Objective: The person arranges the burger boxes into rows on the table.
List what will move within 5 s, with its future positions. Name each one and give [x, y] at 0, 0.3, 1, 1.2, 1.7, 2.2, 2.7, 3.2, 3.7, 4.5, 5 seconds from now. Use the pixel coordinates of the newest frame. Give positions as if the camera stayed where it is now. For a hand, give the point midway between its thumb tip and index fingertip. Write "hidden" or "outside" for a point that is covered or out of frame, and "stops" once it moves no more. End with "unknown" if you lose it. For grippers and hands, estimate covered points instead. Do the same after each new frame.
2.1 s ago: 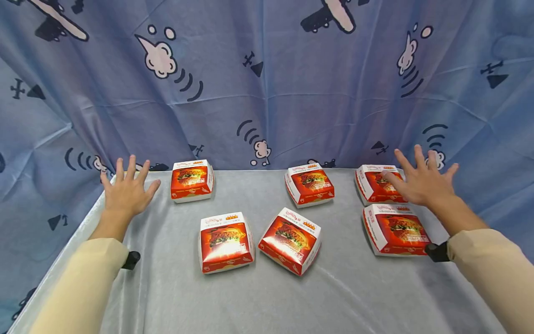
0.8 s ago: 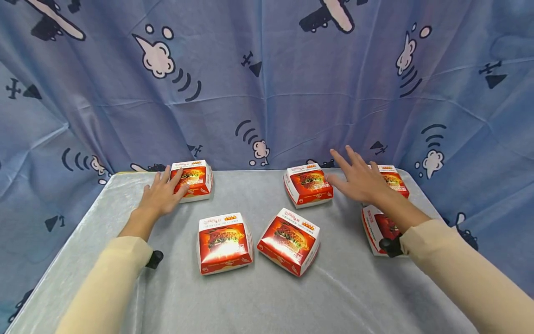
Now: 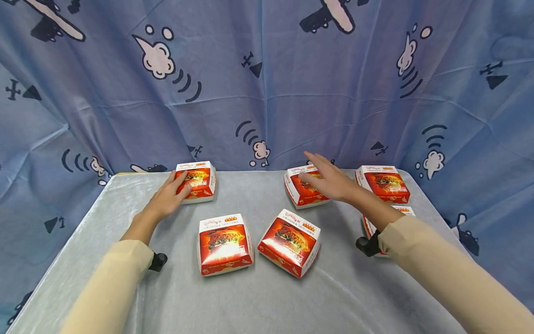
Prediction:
red and white burger box: [195, 182] [198, 182] [207, 185] [211, 186] [217, 187] [226, 188] [229, 188] [232, 188] stops
left hand: [199, 178] [201, 179] [209, 182] [213, 182] [217, 183] [225, 185] [227, 184] [229, 185] [231, 185] stops
right hand: [310, 163] [303, 164] [291, 163] [287, 164] [279, 169] [267, 171] [258, 179] [254, 185] [254, 191] [259, 188] [249, 195]

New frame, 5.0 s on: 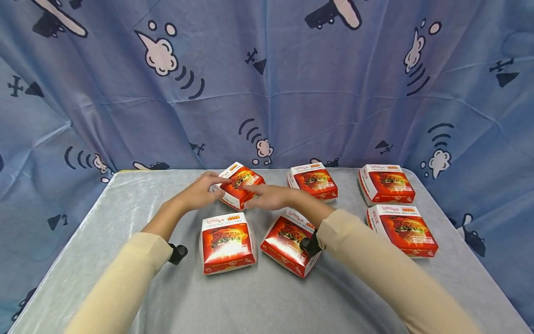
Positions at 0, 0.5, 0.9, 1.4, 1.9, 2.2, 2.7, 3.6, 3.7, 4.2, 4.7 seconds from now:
right hand: [253, 194] [258, 191] [257, 187] [255, 196] [258, 194] [259, 190] [256, 192] [256, 188] [256, 190] [258, 190] [261, 188]

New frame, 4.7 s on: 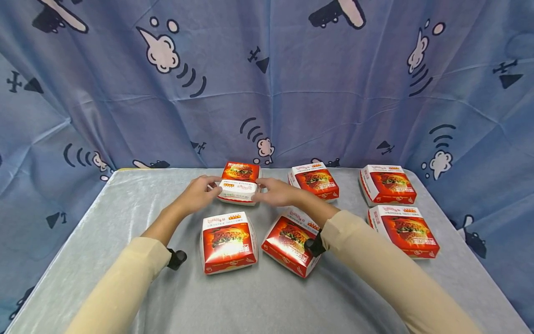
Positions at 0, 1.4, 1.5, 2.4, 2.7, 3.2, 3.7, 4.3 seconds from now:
left hand: [232, 183] [227, 184] [226, 186] [237, 217] [237, 215] [237, 213] stops
right hand: [263, 187] [263, 189] [263, 192] [257, 225] [256, 226] [253, 229] [255, 223] [255, 222]

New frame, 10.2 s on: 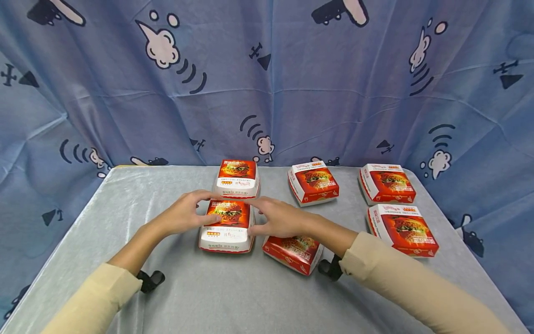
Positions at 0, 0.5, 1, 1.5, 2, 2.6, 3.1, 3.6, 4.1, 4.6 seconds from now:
red and white burger box: [294, 241] [294, 241] [294, 241] [295, 242] [296, 241] [297, 239] [296, 235] [296, 232] stops
left hand: [233, 208] [254, 207] [282, 226] [295, 247] [293, 243] [294, 240] [294, 234] [292, 228] [300, 232] [296, 233]
right hand: [254, 214] [286, 202] [308, 214] [312, 218] [309, 218] [303, 215] [302, 211] [304, 211] [305, 212] [304, 206]

